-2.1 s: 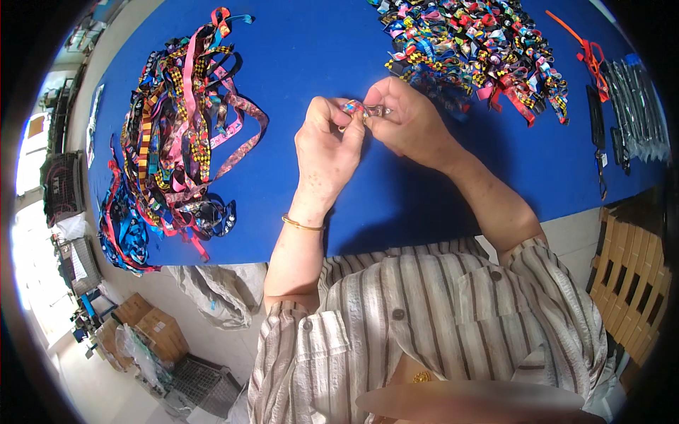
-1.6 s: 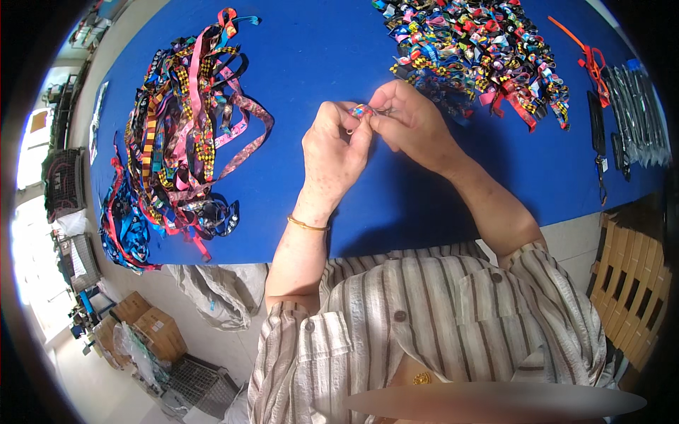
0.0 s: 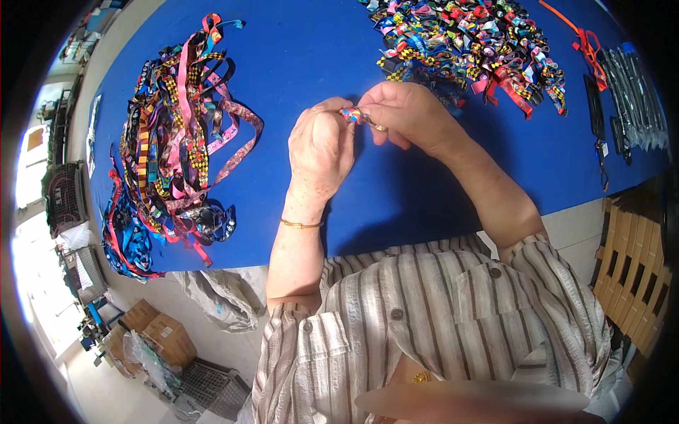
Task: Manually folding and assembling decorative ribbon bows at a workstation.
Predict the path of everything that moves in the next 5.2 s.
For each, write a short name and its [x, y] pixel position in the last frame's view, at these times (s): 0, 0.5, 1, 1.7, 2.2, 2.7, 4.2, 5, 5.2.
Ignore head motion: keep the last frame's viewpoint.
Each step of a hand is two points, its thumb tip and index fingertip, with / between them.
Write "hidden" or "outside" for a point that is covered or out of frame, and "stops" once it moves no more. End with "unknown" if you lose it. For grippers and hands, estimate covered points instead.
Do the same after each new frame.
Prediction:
multicolored geometric-print ribbon bow: [355, 116] [363, 104] [351, 95] [348, 105] [346, 109] [347, 116] [338, 111] [354, 113] [351, 109]
left hand: [351, 116]/[341, 123] [350, 113]/[341, 115] [336, 108]/[344, 86] [345, 111]/[334, 82] [343, 115]/[333, 89] [352, 119]/[343, 92] [332, 105]/[317, 87] [335, 104]/[342, 102] [330, 101]/[334, 102]
right hand: [365, 106]/[361, 114] [382, 89]/[383, 88] [376, 94]/[379, 90] [369, 103]/[372, 100] [369, 107]/[365, 103] [369, 113]/[369, 112] [359, 128]/[373, 119] [364, 97]/[367, 103] [366, 96]/[372, 105]

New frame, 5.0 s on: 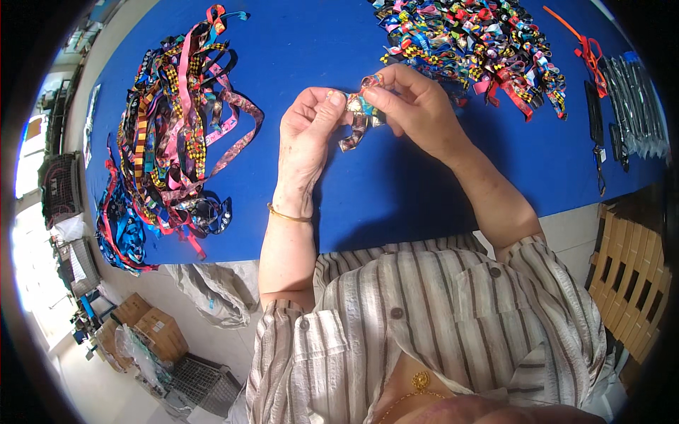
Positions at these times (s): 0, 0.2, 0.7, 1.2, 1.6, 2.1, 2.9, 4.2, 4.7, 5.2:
multicolored geometric-print ribbon bow: [358, 107] [354, 103] [354, 96] [355, 102] [357, 105] [354, 101] [343, 100] [358, 100] [349, 100] [365, 108]
left hand: [339, 97]/[345, 96] [333, 94]/[338, 95] [342, 94]/[348, 91] [358, 105]/[353, 100] [358, 108]/[350, 104] [344, 99]/[344, 93] [334, 94]/[328, 91] [337, 95]/[326, 84] [353, 102]/[347, 90] [353, 102]/[359, 98]
right hand: [368, 92]/[370, 98] [370, 90]/[375, 100] [370, 89]/[373, 99] [368, 94]/[368, 100] [374, 88]/[375, 96] [365, 99]/[367, 94] [345, 137]/[357, 131] [371, 93]/[373, 95] [371, 92]/[362, 93] [371, 93]/[374, 95]

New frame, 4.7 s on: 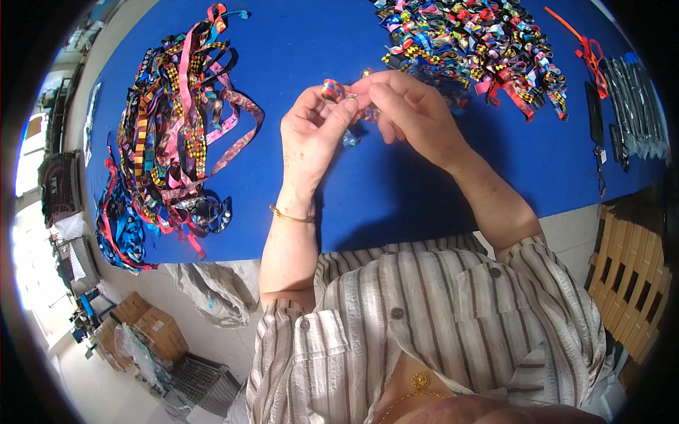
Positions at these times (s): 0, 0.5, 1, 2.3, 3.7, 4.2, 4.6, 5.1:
multicolored geometric-print ribbon bow: [350, 100] [366, 108] [355, 114] [358, 109] stops
left hand: [354, 102]/[348, 89] [354, 101]/[360, 98] [374, 122]/[373, 117] [344, 99]/[349, 98] [341, 99]/[346, 102] [327, 93]/[342, 100] [321, 93]/[344, 105] [317, 95]/[339, 115]
right hand: [372, 92]/[363, 93] [372, 93]/[375, 95] [366, 110]/[373, 108] [379, 95]/[368, 73] [377, 97]/[372, 93] [380, 90]/[374, 94] [382, 88]/[370, 101] [386, 86]/[362, 98]

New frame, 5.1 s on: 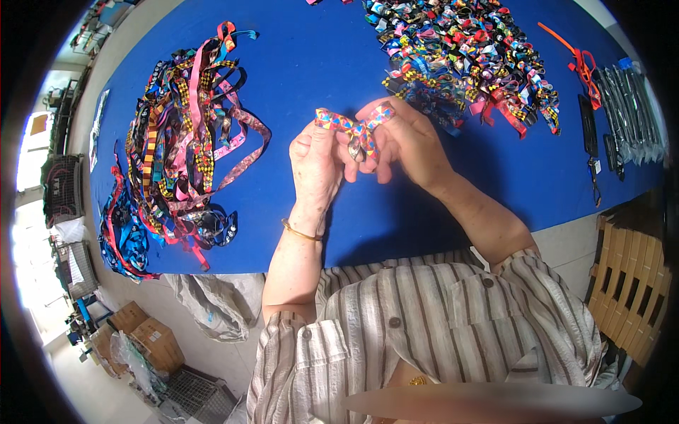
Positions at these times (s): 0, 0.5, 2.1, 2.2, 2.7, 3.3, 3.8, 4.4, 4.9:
multicolored geometric-print ribbon bow: [358, 129] [362, 128] [364, 116] [368, 113] [336, 134] [336, 129] [340, 125] [338, 122] [329, 123]
left hand: [321, 117]/[341, 136] [333, 124]/[349, 126] [346, 128]/[346, 131] [334, 125]/[334, 129] [302, 137]/[299, 145] [311, 125]/[307, 121] [339, 143]/[341, 128] [352, 151]/[342, 128] [355, 159]/[343, 130]
right hand: [385, 109]/[363, 120] [385, 109]/[365, 123] [378, 112]/[381, 114] [380, 109]/[383, 112] [343, 128]/[349, 132] [354, 129]/[363, 115] [363, 165]/[363, 150] [365, 153]/[355, 131] [356, 146]/[344, 125]

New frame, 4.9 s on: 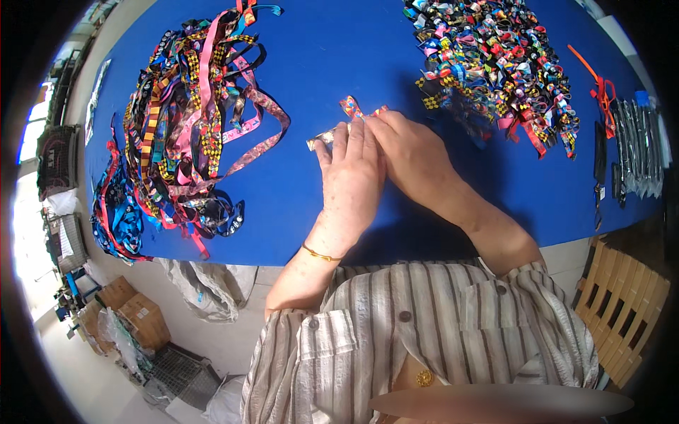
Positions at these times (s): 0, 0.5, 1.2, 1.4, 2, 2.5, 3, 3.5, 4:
multicolored geometric-print ribbon bow: [358, 117] [361, 115] [360, 111] [367, 111] [375, 9] outside outside stops
left hand: [379, 157]/[371, 125] [380, 163]/[372, 125] [383, 162]/[368, 119] [382, 142]/[368, 122] [376, 109]/[369, 114] [381, 108]/[373, 115] stops
right hand: [384, 145]/[375, 121] [389, 146]/[381, 127] [374, 114]/[377, 110] [376, 102]/[375, 98] [385, 1]/[387, 0] outside outside outside outside

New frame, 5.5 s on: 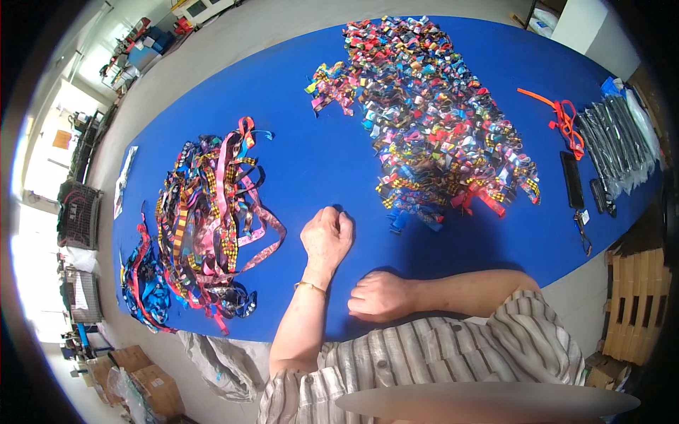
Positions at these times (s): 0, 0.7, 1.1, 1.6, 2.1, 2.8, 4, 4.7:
dusty pink patterned ribbon strip: [282, 235] [282, 235] [282, 235] [280, 229] [284, 231] [305, 291] [378, 263] [385, 264]
left hand: [342, 215]/[337, 221] [343, 213]/[336, 221] [341, 216]/[335, 223] [277, 235]/[272, 237] [292, 237]/[287, 239] [361, 282]/[356, 278] [293, 266]/[292, 263] [282, 273]/[279, 268]
right hand: [355, 314]/[365, 307] [355, 313]/[362, 304] [356, 313]/[365, 305] [357, 309]/[367, 301] [357, 308]/[367, 300] [367, 276]/[365, 269] [469, 247]/[471, 243] [487, 242]/[493, 236]

